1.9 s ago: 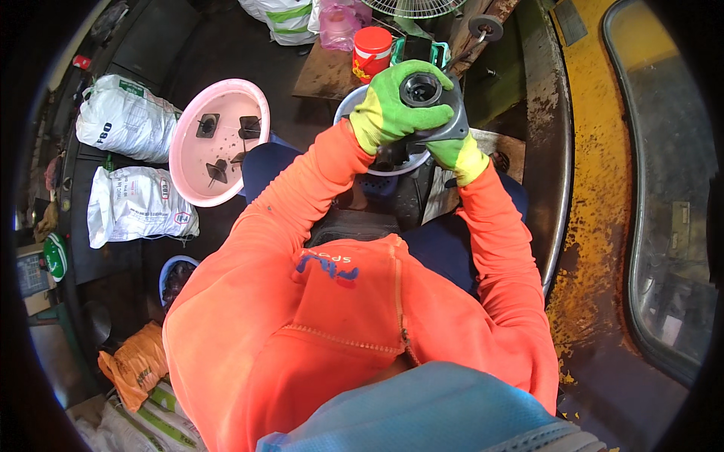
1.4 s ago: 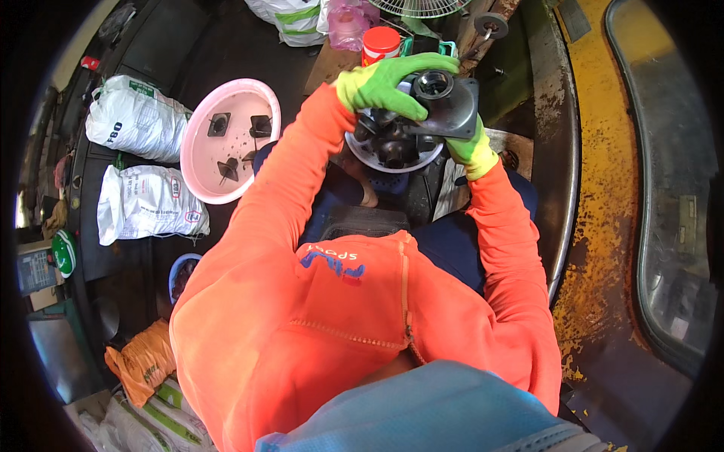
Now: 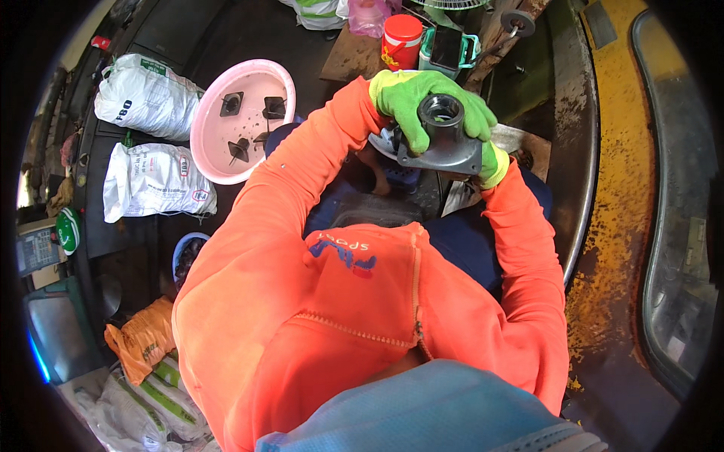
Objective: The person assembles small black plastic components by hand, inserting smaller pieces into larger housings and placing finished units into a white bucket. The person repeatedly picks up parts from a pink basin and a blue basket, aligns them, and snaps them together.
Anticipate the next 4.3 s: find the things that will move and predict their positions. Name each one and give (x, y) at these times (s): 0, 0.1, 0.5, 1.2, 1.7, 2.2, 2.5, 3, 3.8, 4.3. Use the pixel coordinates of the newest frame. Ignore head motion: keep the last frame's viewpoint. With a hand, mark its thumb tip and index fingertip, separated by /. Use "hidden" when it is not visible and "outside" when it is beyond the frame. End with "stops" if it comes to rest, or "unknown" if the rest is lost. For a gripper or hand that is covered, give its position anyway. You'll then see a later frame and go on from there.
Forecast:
black plastic horn housing: (441, 130) (463, 102) (461, 96) (454, 133) (459, 97) (455, 119) (452, 103) (459, 104) (456, 115) (465, 122)
left hand: (421, 153)/(471, 129) (440, 122)/(477, 80) (478, 109)/(472, 74) (438, 162)/(473, 139) (476, 117)/(473, 73) (461, 143)/(479, 110) (462, 133)/(479, 96) (479, 121)/(476, 80) (464, 139)/(480, 105) (447, 142)/(491, 97)
right hand: (434, 148)/(425, 105) (441, 125)/(439, 89) (438, 94)/(452, 68) (431, 159)/(422, 114) (437, 99)/(446, 73) (428, 151)/(432, 96) (439, 121)/(440, 83) (427, 113)/(439, 78) (420, 147)/(430, 97) (429, 135)/(437, 94)

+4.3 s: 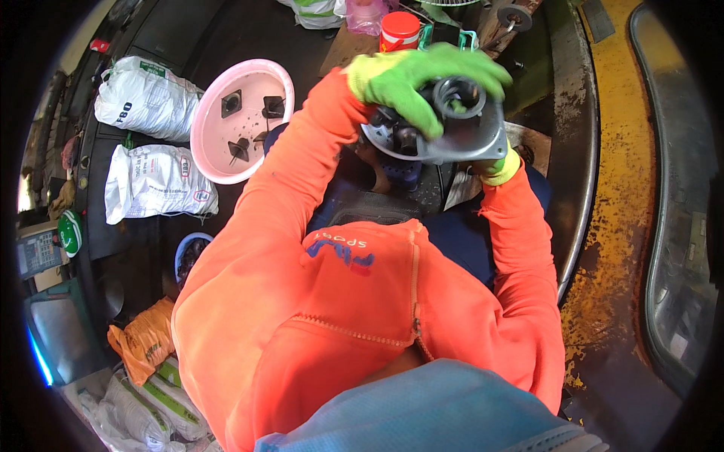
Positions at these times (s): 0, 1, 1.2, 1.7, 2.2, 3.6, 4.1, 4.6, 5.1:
black plastic horn housing: (462, 116) (414, 79) (384, 49) (379, 62) (405, 93) (394, 115) (421, 123) (417, 133) (535, 175)
black-handled trimming knife: hidden (443, 125) (484, 100) (536, 162) hidden hidden hidden hidden hidden
left hand: (443, 137)/(487, 91) (452, 101)/(469, 61) (432, 65)/(430, 37) (437, 87)/(430, 64) (394, 81)/(431, 88) (414, 121)/(415, 96) (423, 109)/(430, 99) (429, 110)/(436, 114) (578, 139)/(580, 169)
right hand: (426, 131)/(433, 89) (454, 112)/(428, 132) (502, 78)/(466, 77) (553, 140)/(548, 117) outside unknown

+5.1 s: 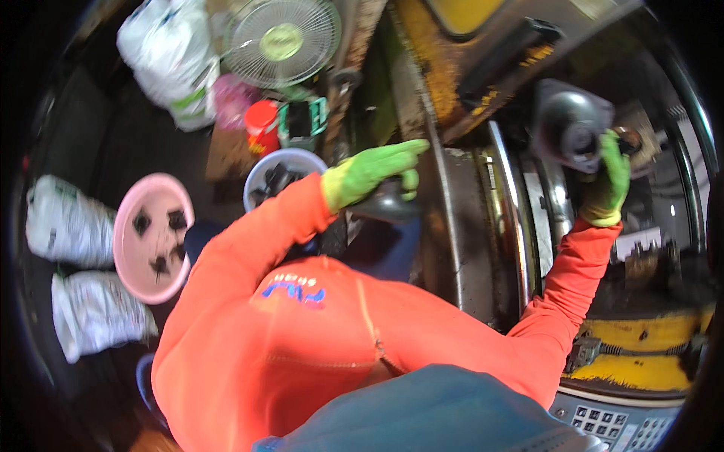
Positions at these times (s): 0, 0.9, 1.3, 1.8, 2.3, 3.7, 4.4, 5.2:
black plastic horn housing: (385, 199) (203, 209) (174, 212) (274, 215) (272, 227) (264, 237) stops
black plastic horn housing: (571, 125) (158, 240) (146, 236) stops
black-handled trimming knife: hidden hidden hidden hidden (548, 158) (568, 255) (570, 261) (566, 262)
yellow sliding machine door with window: (469, 23) outside outside (492, 12) (587, 91) stops
left hand: (406, 155)/(420, 175) (161, 241)/(163, 244) (157, 210)/(162, 205) (278, 228)/(276, 210) (282, 231)/(282, 218) (278, 251)/(276, 235) (275, 247)/(275, 236) (274, 244)/(277, 234)
right hand: (599, 142)/(593, 131) (500, 35)/(510, 37) (481, 44)/(482, 46) (520, 112)/(519, 111) (564, 134)/(564, 117) (602, 252)/(604, 214) (590, 244)/(601, 218) (598, 258)/(602, 222)

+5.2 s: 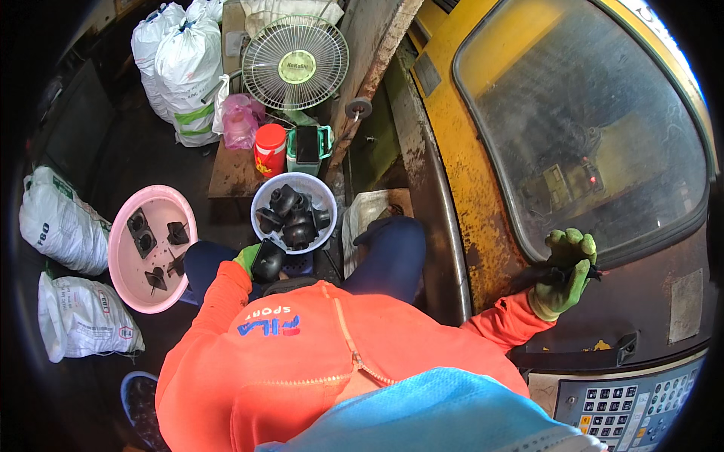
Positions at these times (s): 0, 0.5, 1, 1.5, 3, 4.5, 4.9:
black plastic horn housing: (267, 261) (265, 260) (212, 234) hidden hidden (296, 177) (286, 177)
black-handled trimming knife: (557, 273) (557, 275) (538, 252) (384, 179) (389, 183) (342, 167) (319, 176)
left hand: (277, 266)/(280, 256) (276, 267)/(276, 256) (216, 229)/(207, 215) (151, 257)/(139, 245) (134, 226)/(121, 216) (272, 156)/(310, 158) (273, 153)/(292, 153)
right hand: (585, 268)/(586, 238) (584, 268)/(585, 242) (568, 214)/(555, 186) (390, 145)/(380, 143) (393, 150)/(385, 152) (338, 158)/(343, 161) (324, 179)/(317, 176)

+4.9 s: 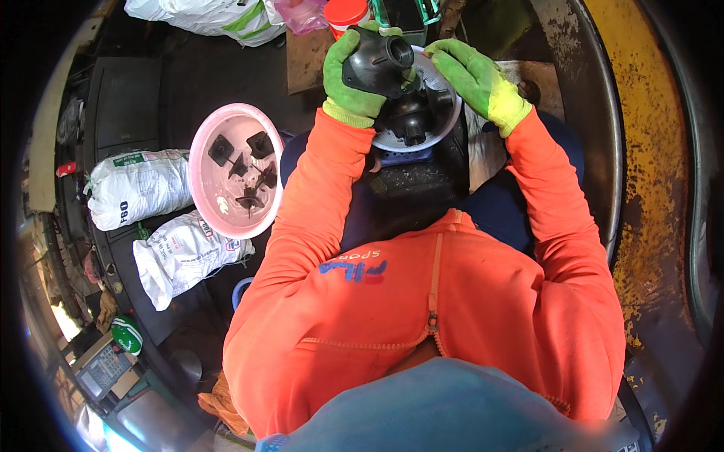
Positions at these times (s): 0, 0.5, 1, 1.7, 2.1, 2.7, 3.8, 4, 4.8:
black plastic horn housing: (377, 62) (377, 66) (366, 64) (389, 58) (412, 67) (394, 66) (375, 59) (379, 60) (403, 66)
black-handled trimming knife: (430, 55) (418, 59) (409, 69) (434, 86) (454, 55) hidden (417, 74) (420, 77) (450, 84)
left hand: (346, 34)/(378, 27) (350, 37)/(381, 25) (342, 54)/(359, 21) (402, 77)/(376, 24) (436, 100)/(366, 13) (372, 43)/(408, 29) (368, 73)/(373, 13) (388, 78)/(367, 17) (425, 87)/(391, 27)
right hand: (438, 61)/(426, 54) (427, 65)/(418, 51) (412, 72)/(401, 64) (436, 70)/(420, 92) (442, 60)/(431, 64) (462, 48)/(451, 41) (420, 85)/(408, 83) (424, 88)/(409, 93) (454, 69)/(427, 85)

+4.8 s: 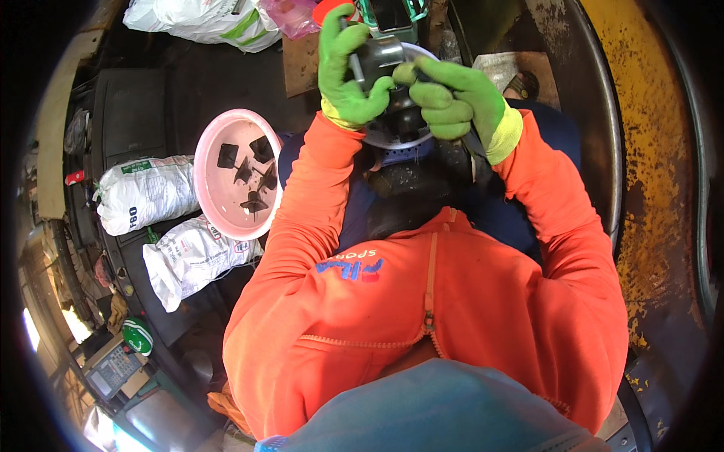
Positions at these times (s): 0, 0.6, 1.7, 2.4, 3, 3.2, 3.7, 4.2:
black plastic horn housing: (377, 62) (286, 80) hidden hidden hidden hidden hidden hidden
black plastic horn housing: hidden (379, 83) (379, 83) (379, 83) (379, 83) (379, 82) (377, 81) (395, 41)
black-handled trimming knife: (425, 76) (453, 67) (476, 67) (483, 67) (475, 68) (472, 65) (450, 42) (459, 32)
left hand: (403, 81)/(359, 26) (252, 90)/(257, 60) (273, 320)/(275, 321) (289, 221)/(287, 215) (306, 126)/(308, 100) (327, 111)/(326, 88) (372, 79)/(367, 65) (397, 52)/(377, 31)
right hand: (429, 60)/(402, 79) (442, 18)/(422, 26) (453, 31)/(446, 43) (456, 30)/(444, 35) (449, 31)/(437, 33) (445, 28)/(431, 18) (447, 49)/(444, 35) (436, 41)/(452, 30)

